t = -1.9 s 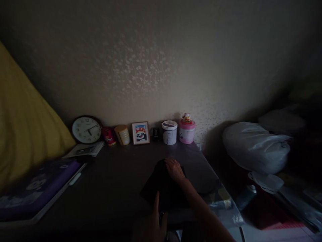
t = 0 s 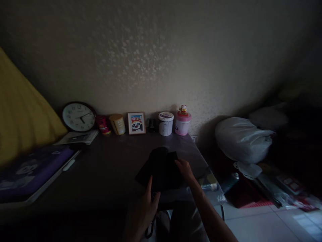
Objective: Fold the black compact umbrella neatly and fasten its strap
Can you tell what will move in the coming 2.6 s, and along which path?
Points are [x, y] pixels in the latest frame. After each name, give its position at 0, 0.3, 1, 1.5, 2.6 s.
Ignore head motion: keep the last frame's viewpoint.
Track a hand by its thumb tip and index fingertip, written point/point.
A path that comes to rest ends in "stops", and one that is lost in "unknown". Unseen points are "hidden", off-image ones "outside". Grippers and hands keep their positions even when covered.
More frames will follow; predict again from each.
right hand: [176, 160]/[174, 162] [168, 157]/[168, 157] [161, 158]/[162, 155] [157, 160]/[157, 157] [170, 155]/[169, 151]

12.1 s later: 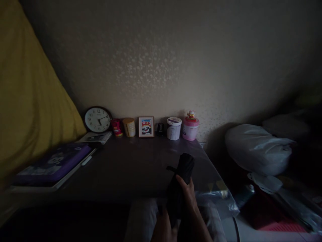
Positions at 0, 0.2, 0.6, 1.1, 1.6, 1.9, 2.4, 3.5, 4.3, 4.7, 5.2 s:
black compact umbrella: [179, 186] [180, 186] [178, 187] [178, 188] [176, 189] [174, 189] [169, 183] [164, 182] [168, 186] [172, 183] [173, 184]
right hand: [178, 175]/[181, 172] [181, 175]/[182, 172] [177, 175]/[180, 172] [178, 176]/[179, 174] [176, 177]/[177, 175] [175, 177]/[175, 176] [177, 175]/[176, 169] [174, 181]/[170, 181] [167, 181]/[165, 178] [169, 173]/[183, 165] [170, 167]/[185, 160]

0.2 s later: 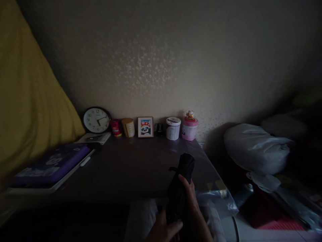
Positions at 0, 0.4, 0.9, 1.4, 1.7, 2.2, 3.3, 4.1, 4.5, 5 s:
black compact umbrella: [180, 186] [178, 187] [177, 188] [176, 189] [174, 189] [169, 183] [164, 182] [167, 186] [171, 183] [173, 184]
left hand: [179, 222]/[177, 207] [173, 223]/[167, 202] [175, 222]/[169, 202] [177, 207]/[164, 185] [177, 201]/[169, 186] [173, 192]/[170, 181] [166, 192]/[160, 174] [167, 198]/[163, 179] [173, 199]/[165, 177] [175, 204]/[167, 180]
right hand: [181, 174]/[181, 172] [177, 175]/[179, 172] [177, 176]/[179, 174] [176, 177]/[177, 175] [175, 177]/[174, 176] [177, 175]/[175, 169] [174, 181]/[169, 181] [167, 181]/[165, 178] [168, 173]/[182, 165] [170, 167]/[184, 160]

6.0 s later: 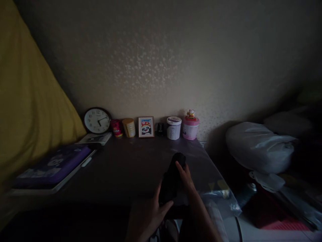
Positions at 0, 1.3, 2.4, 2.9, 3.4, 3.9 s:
black compact umbrella: [171, 182] [165, 172] [165, 174] [167, 173] [165, 176] [159, 174]
left hand: [170, 201]/[161, 177] [165, 187]/[158, 170] [165, 194]/[161, 173] [163, 193]/[158, 176] [161, 189]/[158, 182] [148, 194]/[139, 177]
right hand: [177, 164]/[179, 161] [169, 171]/[170, 163] [163, 166]/[162, 168] [188, 168]/[187, 171] [182, 171]/[179, 171] [190, 170]/[188, 175]

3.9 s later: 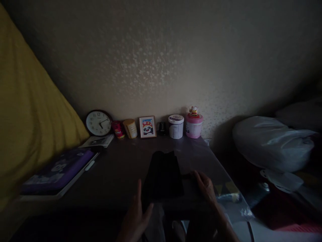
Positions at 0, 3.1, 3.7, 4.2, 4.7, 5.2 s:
black compact umbrella: [162, 177] [176, 176] [180, 178] [190, 180] [189, 184] [189, 186]
left hand: [150, 200]/[140, 181] [171, 199]/[171, 197] [172, 206]/[165, 190] [177, 209]/[171, 188] [178, 205]/[175, 199] unknown
right hand: [195, 173]/[192, 178] [212, 184]/[205, 182] [227, 189]/[223, 187] [229, 185]/[222, 180] [184, 159]/[175, 157] [177, 154]/[175, 155]

